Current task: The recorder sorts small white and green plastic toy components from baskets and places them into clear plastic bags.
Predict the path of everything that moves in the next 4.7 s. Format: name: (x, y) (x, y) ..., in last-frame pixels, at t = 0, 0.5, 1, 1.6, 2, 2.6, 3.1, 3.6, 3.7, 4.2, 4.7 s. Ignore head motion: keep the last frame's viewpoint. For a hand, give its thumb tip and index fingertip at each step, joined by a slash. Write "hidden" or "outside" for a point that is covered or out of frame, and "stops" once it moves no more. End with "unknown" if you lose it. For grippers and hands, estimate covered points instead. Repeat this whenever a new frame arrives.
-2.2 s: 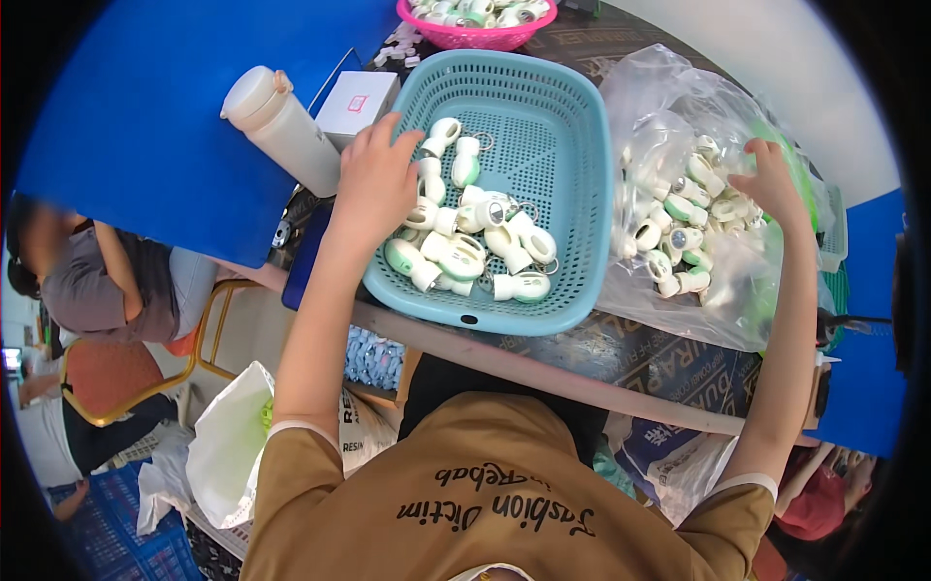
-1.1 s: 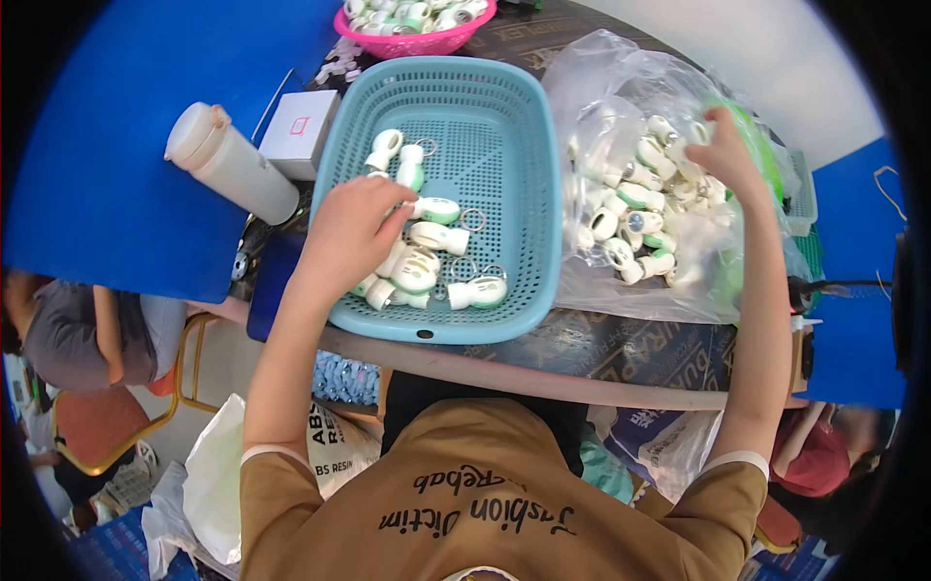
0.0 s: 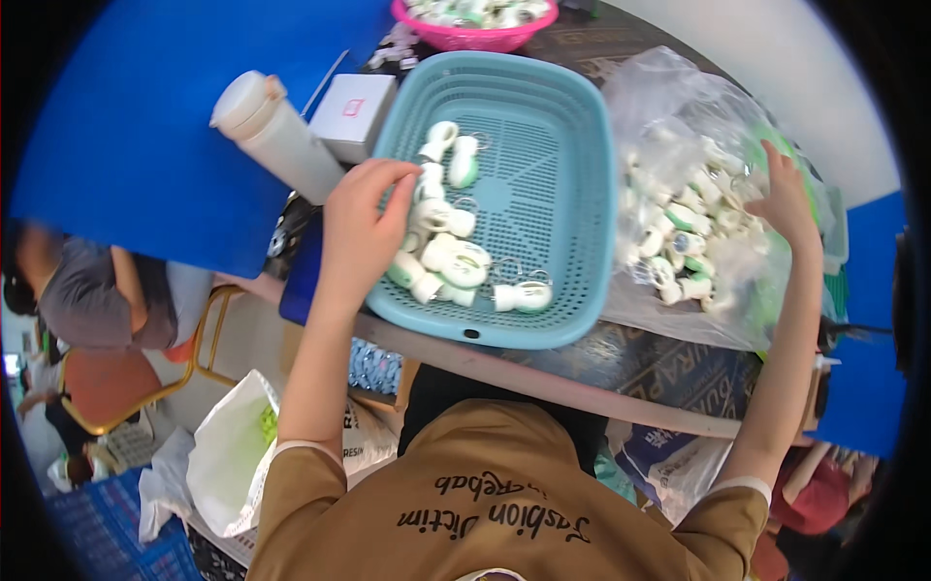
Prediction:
white toy flashlight: (438, 139) (438, 139) (438, 139) (438, 139) (457, 147) hidden hidden hidden hidden hidden hidden
white and green toy flashlight: (429, 183) (429, 183) (429, 183) (429, 183) (429, 183) (709, 125) hidden hidden hidden hidden hidden
pair of white and green toy flashlights: (458, 260) (458, 260) (458, 260) (458, 260) (458, 260) (458, 260) (458, 254) (465, 225) (513, 188) hidden hidden
white and green toy flashlight: (522, 296) (522, 296) (522, 296) (522, 296) (522, 296) (522, 296) (522, 296) (522, 296) (522, 296) (522, 296) (467, 273)
left hand: (407, 180)/(412, 174) (384, 180)/(392, 161) (402, 169)/(412, 157) (379, 175)/(383, 147) (385, 169)/(387, 142) (396, 172)/(400, 149) (393, 185)/(397, 158) (407, 184)/(414, 158) (404, 190)/(411, 164) (400, 187)/(407, 164) (394, 188)/(398, 162)
right hand: (758, 205)/(764, 147) (472, 229)/(445, 209) (475, 160)/(465, 150) (643, 94)/(632, 49) (456, 145)/(429, 139) (711, 139)/(709, 106) (452, 274)/(452, 230) (477, 253)/(462, 220) (522, 205)/(508, 171) (622, 199)/(611, 148) (460, 288)/(439, 255)

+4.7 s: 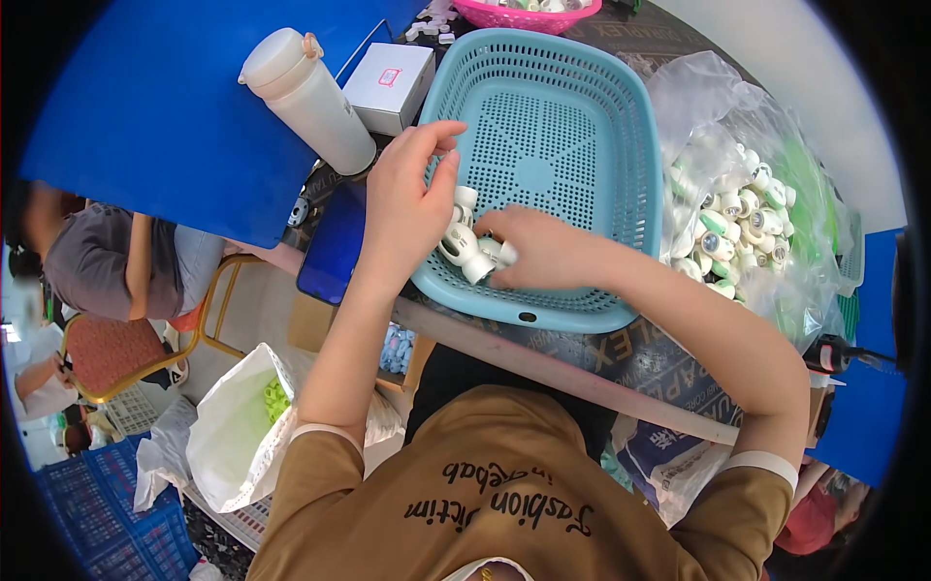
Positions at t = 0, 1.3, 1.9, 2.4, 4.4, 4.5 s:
teal rectangular plastic basket: (537, 174) (537, 174) (681, 45) (755, 61) (740, 44) (740, 44)
pink round plastic basket: (527, 9) (527, 9) (527, 9) (527, 9) (559, 165) (562, 162)
pair of white and green toy flashlights: (464, 247) (510, 218) hidden hidden hidden hidden
left hand: (452, 158)/(458, 131) (438, 200)/(406, 145) (622, 21)/outside (743, 19)/(731, 15) (434, 144)/(446, 137) (429, 147)/(442, 138)
right hand: (507, 270)/(486, 233) (548, 232)/(523, 181) (772, 330)/(796, 277) (734, 333)/(728, 299) (632, 135)/(605, 99) (645, 140)/(617, 100)

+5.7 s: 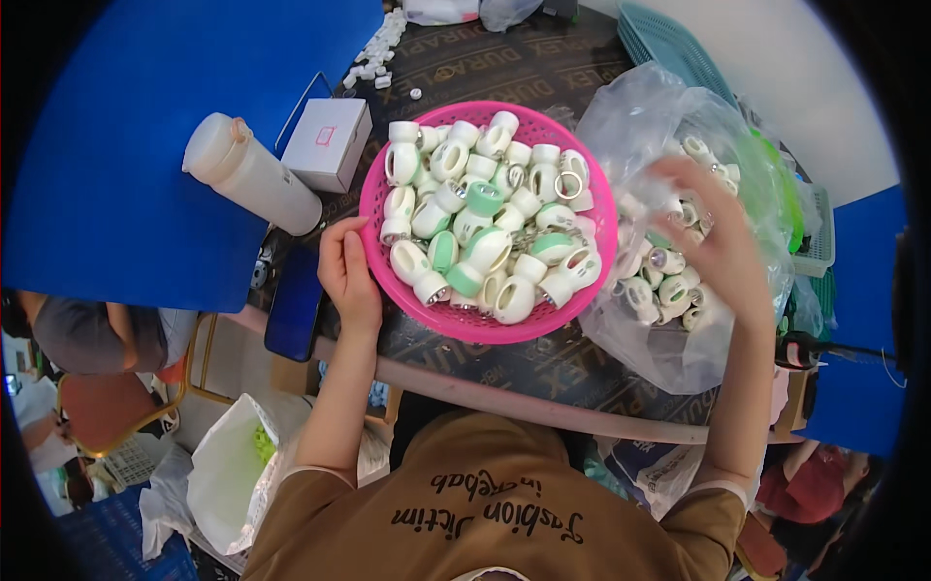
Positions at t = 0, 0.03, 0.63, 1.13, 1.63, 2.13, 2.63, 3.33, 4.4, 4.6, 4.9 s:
handful of white and green toy flashlights: hidden hidden hidden (490, 207) (452, 209) (488, 195) hidden hidden hidden hidden hidden
handful of white toy flashlights: hidden hidden hidden hidden hidden hidden hidden (437, 153) (450, 154) (450, 154) (414, 145)
right hand: (660, 231)/(665, 177) (625, 260)/(614, 207) (499, 272)/(488, 260) (747, 208)/(762, 161) (480, 222)/(457, 208) (540, 190)/(514, 161) (684, 170)/(692, 102) (513, 124)/(479, 108) (499, 154)/(467, 132) (478, 149)/(449, 132) (434, 154)/(419, 131)

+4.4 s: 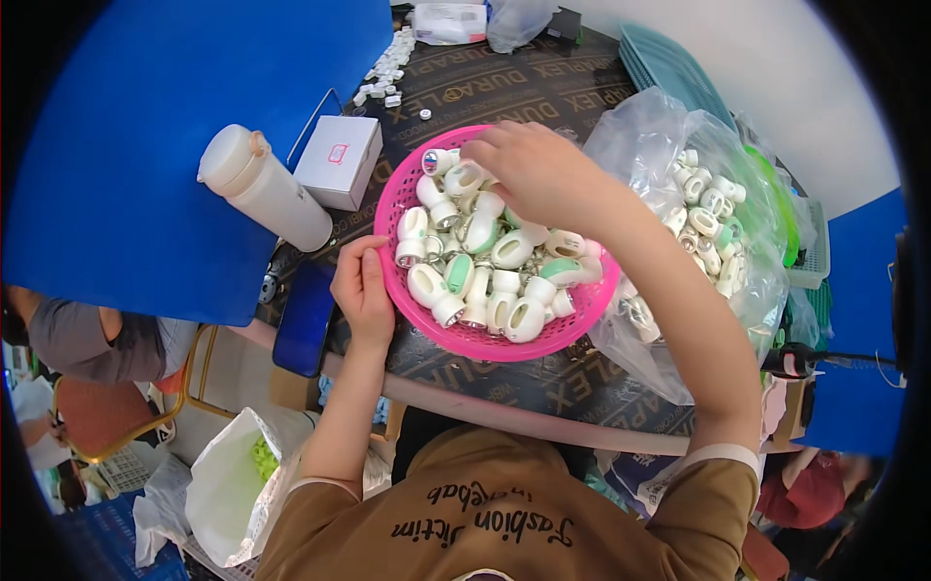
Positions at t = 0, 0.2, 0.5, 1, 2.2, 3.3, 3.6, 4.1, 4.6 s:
handful of white toy flashlights: (467, 176) (465, 176) (430, 165) (631, 120) hidden hidden hidden hidden hidden
handful of white toy flashlights: hidden hidden hidden (436, 204) (418, 194) hidden hidden hidden hidden
handful of white and green toy flashlights: (569, 270) (569, 270) (569, 270) (569, 270) hidden (549, 268) (514, 253) (584, 222) (506, 255)
right hand: (514, 177)/(484, 155) (493, 172)/(466, 154) (451, 175)/(436, 152) (622, 145)/(630, 136) (423, 207)/(436, 185) (573, 280)/(552, 248) (536, 253)/(513, 238) (574, 243)/(569, 215) (521, 262)/(498, 248)

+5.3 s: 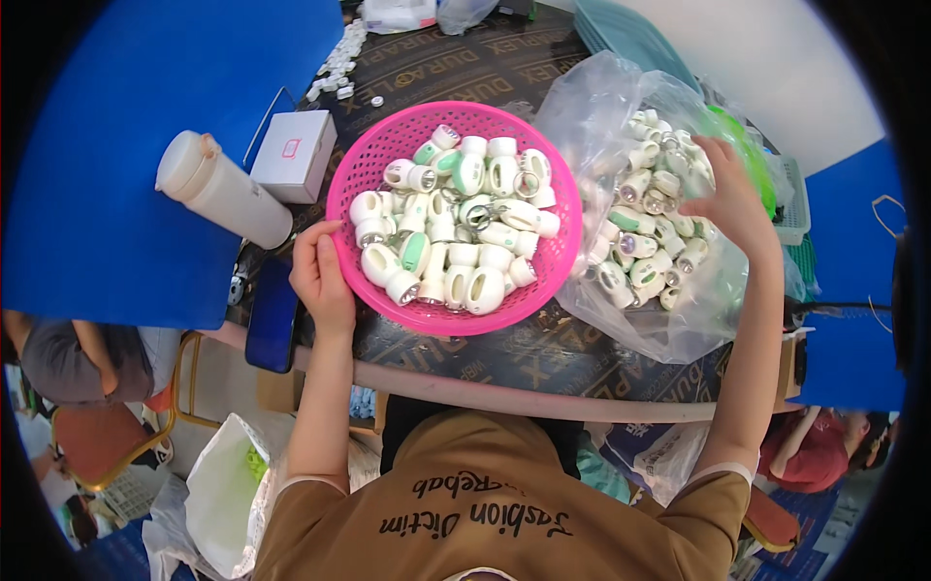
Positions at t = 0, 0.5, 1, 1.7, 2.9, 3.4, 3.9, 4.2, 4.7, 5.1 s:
handful of white and green toy flashlights: (487, 170) (450, 176) (439, 180) (492, 136) hidden hidden hidden hidden hidden hidden
white toy flashlight: hidden hidden hidden (531, 204) (524, 201) (614, 172) hidden hidden hidden hidden
white toy flashlight: hidden hidden hidden hidden hidden (534, 223) (507, 217) (595, 183) hidden hidden
handful of white toy flashlights: hidden hidden hidden hidden hidden (484, 290) (484, 290) (484, 290) (477, 297) (443, 182)
left hand: (323, 237)/(334, 225) (312, 244)/(320, 230) (307, 240)/(316, 229) (313, 243)/(325, 229) (311, 239)/(323, 227) (321, 235)/(332, 223) (320, 239)/(331, 227) (316, 242)/(328, 228) (318, 242)/(325, 228) (306, 243)/(314, 230)
right hand: (687, 192)/(694, 138) (500, 180)/(481, 168) (462, 173)/(432, 160) (516, 179)/(478, 120) (524, 209)/(514, 190) (599, 184)/(606, 180) (515, 230)/(523, 211) (605, 194)/(618, 197) (512, 291)/(491, 275) (465, 186)/(430, 167)

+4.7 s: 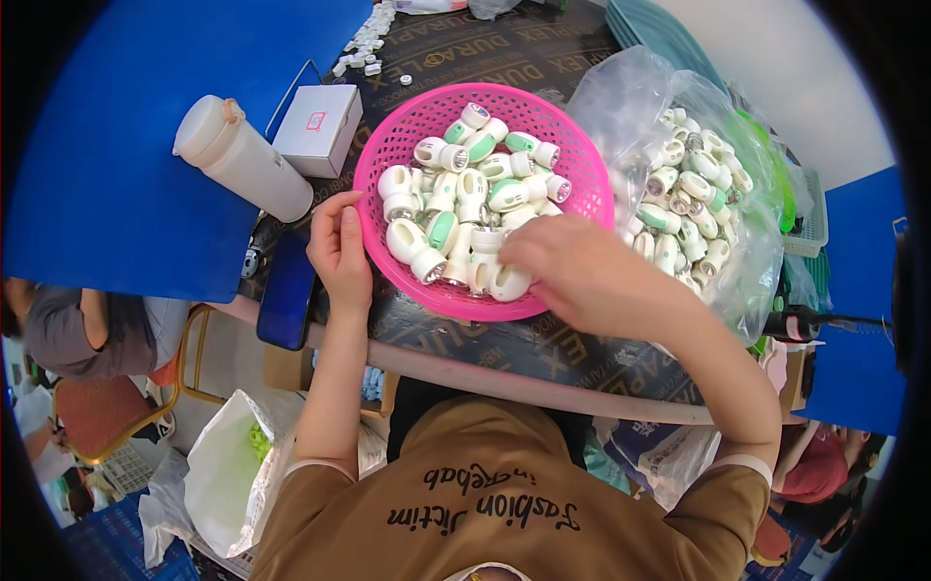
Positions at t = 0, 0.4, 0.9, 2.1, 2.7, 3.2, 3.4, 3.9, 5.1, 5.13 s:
handful of white toy flashlights: (509, 277) (480, 158) (462, 118) hidden hidden hidden hidden hidden hidden hidden
handful of white and green toy flashlights: hidden hidden hidden (466, 191) (614, 140) hidden hidden hidden hidden hidden
handful of white toy flashlights: hidden hidden hidden hidden (529, 216) (529, 216) (515, 221) (521, 199) (472, 123) (467, 130)
right hand: (550, 272)/(531, 254) (507, 162)/(472, 140) (497, 115)/(469, 93) (492, 193)/(470, 165) (615, 170)/(620, 147) (579, 230)/(562, 199) (548, 230)/(530, 210) (542, 197)/(529, 171) (498, 128)/(487, 108) (489, 135)/(477, 114)

